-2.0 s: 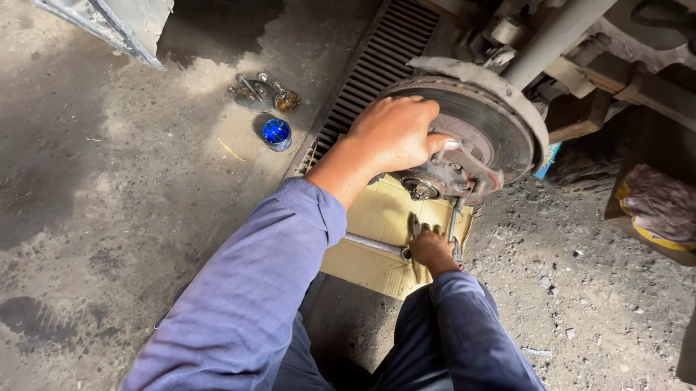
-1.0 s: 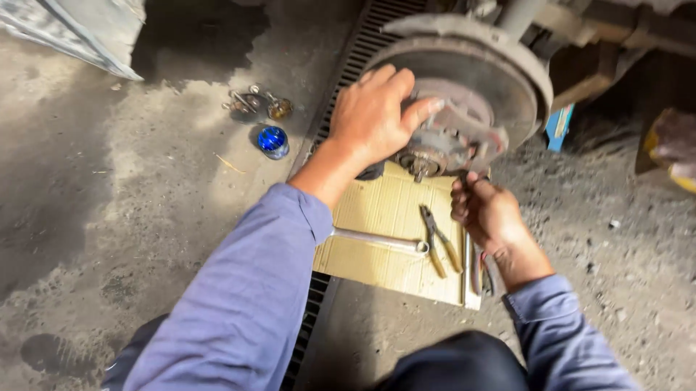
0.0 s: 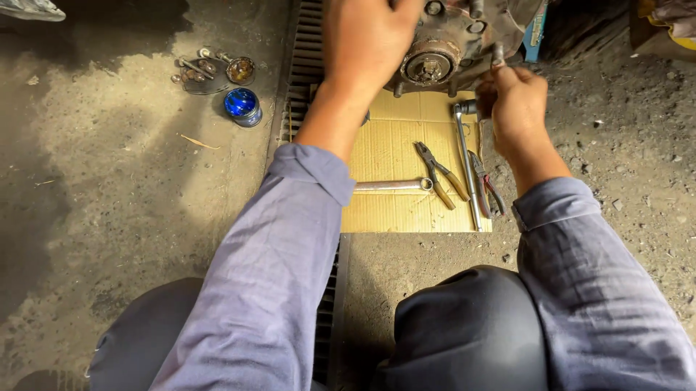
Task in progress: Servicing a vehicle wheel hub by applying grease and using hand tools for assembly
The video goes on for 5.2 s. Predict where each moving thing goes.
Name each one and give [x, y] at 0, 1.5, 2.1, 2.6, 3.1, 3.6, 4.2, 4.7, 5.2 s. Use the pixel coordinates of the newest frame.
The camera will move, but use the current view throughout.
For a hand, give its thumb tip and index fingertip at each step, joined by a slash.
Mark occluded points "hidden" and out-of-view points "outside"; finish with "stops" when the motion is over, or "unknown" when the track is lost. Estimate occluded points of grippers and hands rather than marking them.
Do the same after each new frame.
wheel hub with brake disc: [440, 24] outside outside outside outside outside [457, 29] [450, 24] outside
left hand: outside/[391, 0] [326, 75]/[320, 78] [434, 13]/outside [369, 134]/[354, 125] [387, 99]/[382, 104] outside/[335, 5] outside outside outside
right hand: [499, 62]/[490, 77] [532, 49]/[526, 49] [474, 81]/[470, 68] [369, 12]/[387, 13] outside/[538, 3] outside [530, 10]/[522, 35] [530, 8]/[508, 9] outside

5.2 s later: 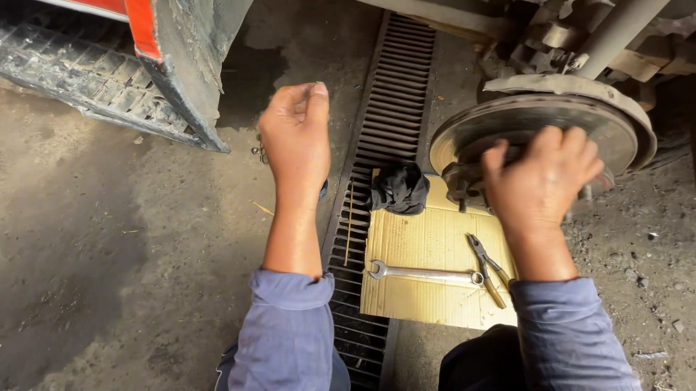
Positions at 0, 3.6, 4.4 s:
wheel hub with brake disc: [527, 147] [544, 159] [536, 174]
left hand: [318, 88]/[323, 92] outside outside
right hand: [505, 141]/[535, 153] [568, 216]/[555, 224] [454, 190]/[486, 167]

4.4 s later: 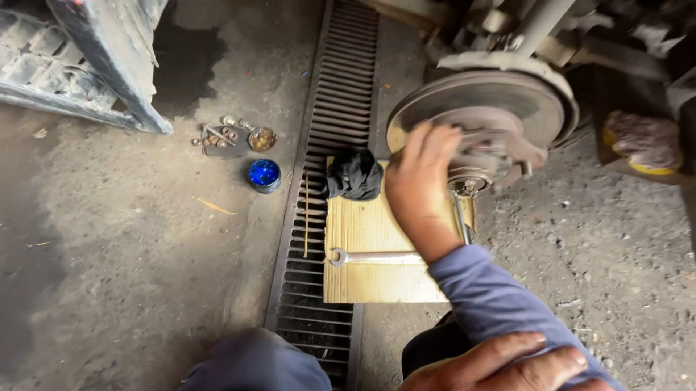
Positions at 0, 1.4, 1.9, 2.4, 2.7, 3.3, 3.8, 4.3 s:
wheel hub with brake disc: [476, 133] [563, 146] [542, 127] [509, 140] [499, 135] [490, 121] [469, 123] [457, 121]
left hand: [536, 385]/[591, 363] outside outside outside outside outside/[612, 376] outside outside/[695, 368]
right hand: [403, 159]/[431, 136] [545, 132]/[533, 139] [386, 227]/[387, 218] [530, 168]/[495, 177] [529, 167]/[481, 155] [376, 183]/[382, 156] [471, 197]/[467, 205] [515, 169]/[494, 175]

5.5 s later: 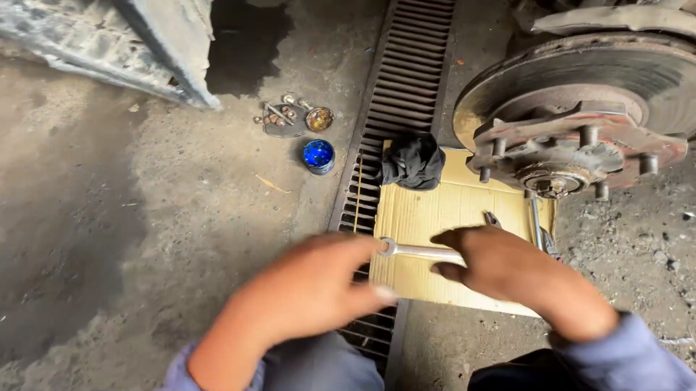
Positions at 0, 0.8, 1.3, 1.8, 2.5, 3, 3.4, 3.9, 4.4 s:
round metal grease cap: [319, 118] [319, 118] [327, 117] [385, 144] [614, 263] [589, 255] [587, 252] [590, 253] [516, 210]
left hand: [386, 295]/[386, 246] [325, 120]/[309, 98] [330, 132]/[326, 109] [391, 167]/[385, 115] [623, 316]/[656, 221] [602, 308]/[566, 205] [594, 301]/[561, 201] [582, 298]/[565, 201] [520, 250]/[473, 175]

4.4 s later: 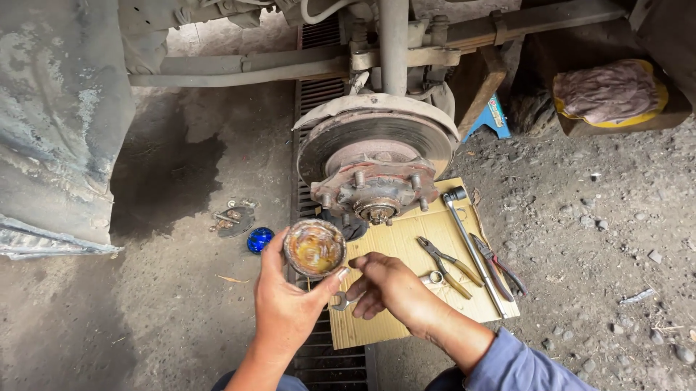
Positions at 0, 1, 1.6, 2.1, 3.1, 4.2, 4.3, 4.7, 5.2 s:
round metal grease cap: [314, 248] [320, 268] [324, 270] [309, 254] [271, 267] [274, 271] [275, 271] [277, 269] [278, 275]
left hand: [340, 273]/[288, 231] [334, 284]/[306, 241] [330, 290]/[313, 241] [330, 281]/[293, 229] [292, 297]/[250, 244] [297, 301]/[253, 246] [297, 301]/[253, 246] [299, 300]/[256, 246] [300, 306]/[257, 250]
right hand: [360, 263]/[351, 274] [362, 292]/[326, 251] [353, 318]/[323, 276] [377, 273]/[356, 234] [403, 240]/[395, 212] [395, 244]/[397, 209] [394, 246]/[399, 210] [395, 262]/[383, 231] [395, 252]/[398, 215]

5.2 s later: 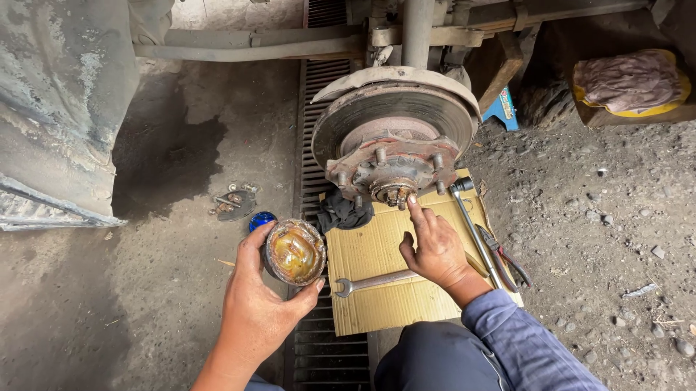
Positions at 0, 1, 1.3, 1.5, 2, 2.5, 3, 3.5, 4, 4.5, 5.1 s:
round metal grease cap: [295, 252] [319, 280] [318, 281] [319, 279] [319, 265] [250, 288] [188, 319] [196, 327] [207, 328] stops
left hand: [316, 284]/[273, 226] [333, 294]/[304, 254] [323, 297]/[297, 259] [322, 296]/[297, 258] [338, 290]/[299, 235] [275, 316]/[221, 256] [224, 346]/[154, 293] [231, 359]/[167, 296] [243, 362]/[172, 304] [240, 359]/[190, 300] [243, 360]/[192, 299]
right hand: [408, 237]/[413, 198] [359, 315]/[334, 261] [344, 364]/[311, 287] [346, 379]/[309, 289] [381, 317]/[348, 270] [388, 249]/[411, 209] [373, 244]/[412, 203] [347, 237]/[401, 205] [380, 250]/[416, 210] [365, 233]/[411, 204] [377, 240]/[412, 204]

